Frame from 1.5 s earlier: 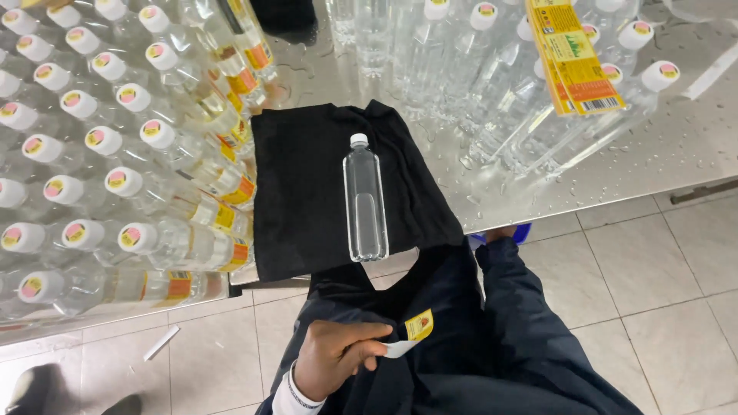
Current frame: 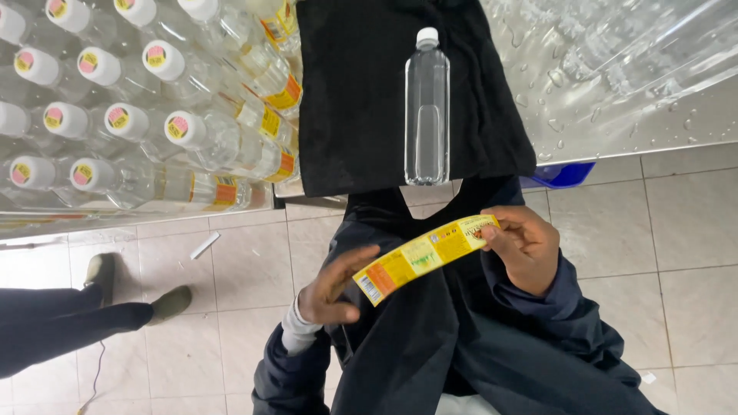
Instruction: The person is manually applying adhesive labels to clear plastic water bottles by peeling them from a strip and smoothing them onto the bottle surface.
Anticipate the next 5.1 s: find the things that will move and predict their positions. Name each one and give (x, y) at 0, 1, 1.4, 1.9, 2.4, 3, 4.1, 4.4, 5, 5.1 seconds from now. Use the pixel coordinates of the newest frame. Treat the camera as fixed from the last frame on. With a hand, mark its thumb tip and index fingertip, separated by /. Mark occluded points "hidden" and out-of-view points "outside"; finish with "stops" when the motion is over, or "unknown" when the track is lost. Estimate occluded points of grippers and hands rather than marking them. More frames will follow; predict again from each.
clear plastic water bottle: (427, 111) (427, 111) (427, 111) (427, 111) (427, 111) (427, 111) (421, 169) (376, 163) (430, 191) (425, 188)
yellow adhesive label: (424, 254) (440, 158) (422, 146) (423, 153) (424, 156) (423, 151) (435, 227) (426, 193) (442, 249) (441, 244)
left hand: (360, 309)/(376, 244) (391, 171)/(382, 168) (379, 156)/(376, 156) (381, 159)/(378, 152) (383, 160)/(379, 153) (382, 155)/(361, 146) (454, 202)/(401, 120) (397, 149)/(363, 128) (438, 169)/(424, 139) (431, 157)/(413, 132)
right hand: (484, 232)/(485, 214) (490, 147)/(493, 158) (463, 121)/(469, 150) (471, 135)/(476, 165) (474, 142)/(475, 163) (424, 75)/(465, 14) (425, 182)/(445, 106) (420, 233)/(438, 189) (475, 250)/(410, 234) (474, 231)/(409, 227)

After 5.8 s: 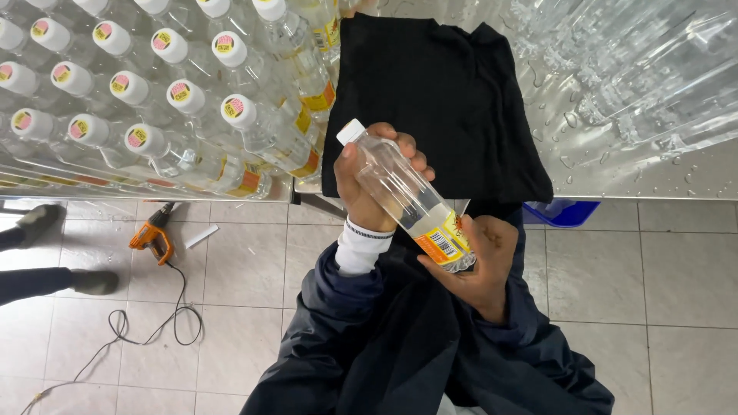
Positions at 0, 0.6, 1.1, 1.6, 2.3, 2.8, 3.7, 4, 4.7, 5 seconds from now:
clear plastic water bottle: (406, 198) (410, 192) (506, 55) (522, 47) (416, 24) hidden hidden hidden hidden hidden
yellow adhesive label: (443, 240) (427, 220) (431, 98) (456, 69) (376, 71) hidden hidden hidden hidden hidden
clear plastic water bottle: hidden hidden hidden hidden hidden outside outside outside (470, 131) (397, 118)
black cloth: (434, 110) (434, 110) (412, 112) (422, 110) (444, 123) (457, 116) stops
left hand: (349, 148)/(391, 136) (413, 192)/(411, 150) (427, 130)/(393, 87) (442, 145)/(407, 95) (452, 171)/(420, 120) (441, 172)/(417, 126) (435, 167)/(409, 122) (433, 168)/(411, 125) (410, 178)/(389, 141) (347, 170)/(329, 133)
right hand: (423, 260)/(467, 214) (438, 234)/(465, 197) (438, 110)/(459, 88) (469, 65)/(484, 41) (375, 65)/(391, 51) (370, 117)/(376, 62) outside (733, 119)/outside (456, 139)/(485, 112) (364, 226)/(357, 177)

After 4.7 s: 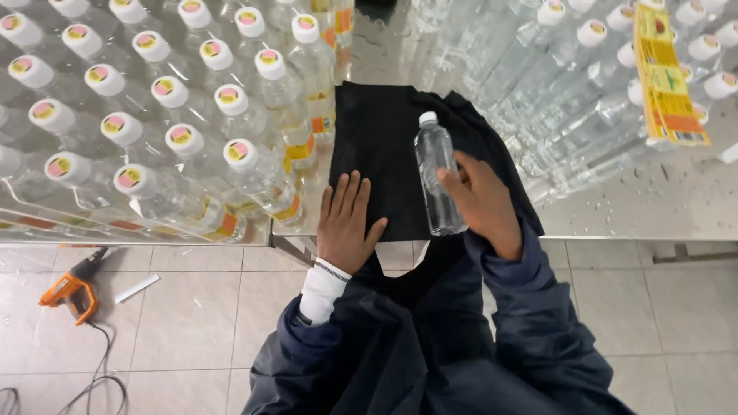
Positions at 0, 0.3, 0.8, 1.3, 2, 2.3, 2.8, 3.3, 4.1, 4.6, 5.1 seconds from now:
clear plastic water bottle: (439, 175) (377, 162) (479, 145) (450, 160) stops
yellow adhesive label: hidden hidden hidden hidden (555, 182) (426, 196) (398, 208) (386, 220) (406, 223) (421, 218) (398, 232)
left hand: (386, 217)/(366, 182) (327, 209)/(311, 173) (370, 216)/(374, 202) (373, 215)/(376, 200) (408, 233)/(412, 213) (418, 239)/(412, 224) (414, 255)/(410, 248) (415, 253)/(411, 251) (411, 252)/(410, 246) (401, 257)/(404, 246) (434, 266)/(440, 255)
right hand: (430, 182)/(451, 160) (348, 262)/(341, 215) (485, 186)/(508, 156) (445, 184)/(466, 158) (567, 233)/(571, 240) (433, 247)/(451, 233) (418, 260)/(441, 229) (420, 262)/(428, 241) (440, 250)/(427, 252) (448, 255)/(440, 246) (448, 276)/(431, 244)

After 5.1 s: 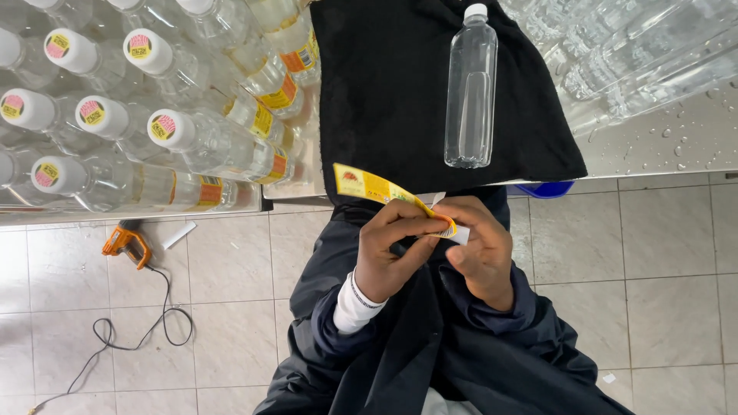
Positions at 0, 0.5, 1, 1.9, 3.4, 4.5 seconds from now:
yellow adhesive label: (394, 194) (386, 188) (393, 169) (484, 206) (437, 279) (476, 128)
left hand: (439, 233)/(446, 220) (433, 230)/(436, 219) (433, 217)/(433, 215) (326, 226)/(338, 216) (406, 296)/(400, 247) (442, 129)/(434, 137)
right hand: (454, 247)/(437, 205) (448, 233)/(437, 191) (446, 217)/(443, 189) (560, 204)/(556, 196) (434, 265)/(435, 246) (535, 127)/(559, 110)

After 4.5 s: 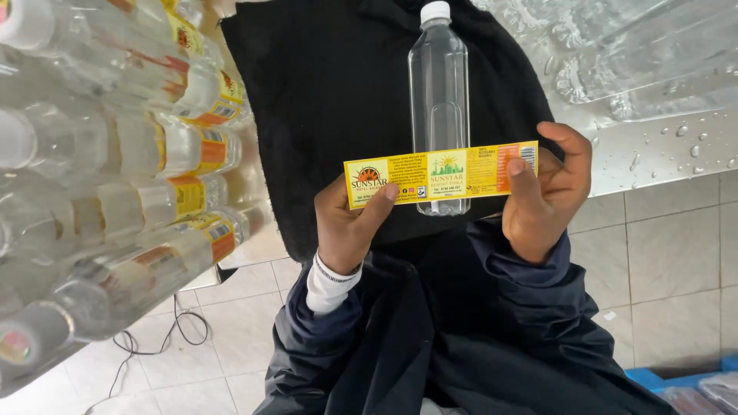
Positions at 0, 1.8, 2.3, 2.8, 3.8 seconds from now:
clear plastic water bottle: (439, 112) (439, 112) (461, 112) (488, 112) (521, 183)
yellow adhesive label: (444, 174) (449, 173) (464, 151) (475, 134) (414, 247)
left hand: (401, 189)/(394, 193) (414, 179)/(398, 175) (420, 114)/(407, 98) (455, 149)/(443, 127) (522, 336)/(459, 293)
right hand: (516, 163)/(544, 136) (488, 175)/(525, 138) unknown

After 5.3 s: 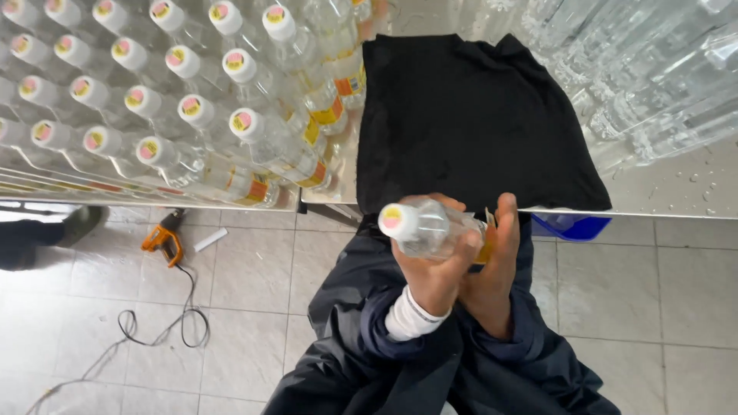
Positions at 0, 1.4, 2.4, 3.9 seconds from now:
clear plastic water bottle: (434, 228) (390, 215) (399, 216) (381, 225)
yellow adhesive label: (483, 240) (441, 233) (447, 240) (432, 236)
left hand: (480, 233)/(433, 199) (401, 211)/(365, 182) (410, 206)/(382, 178) (399, 220)/(355, 190)
right hand: (451, 236)/(510, 207) (455, 247)/(465, 248) (471, 220)/(480, 220) (458, 258)/(462, 255)

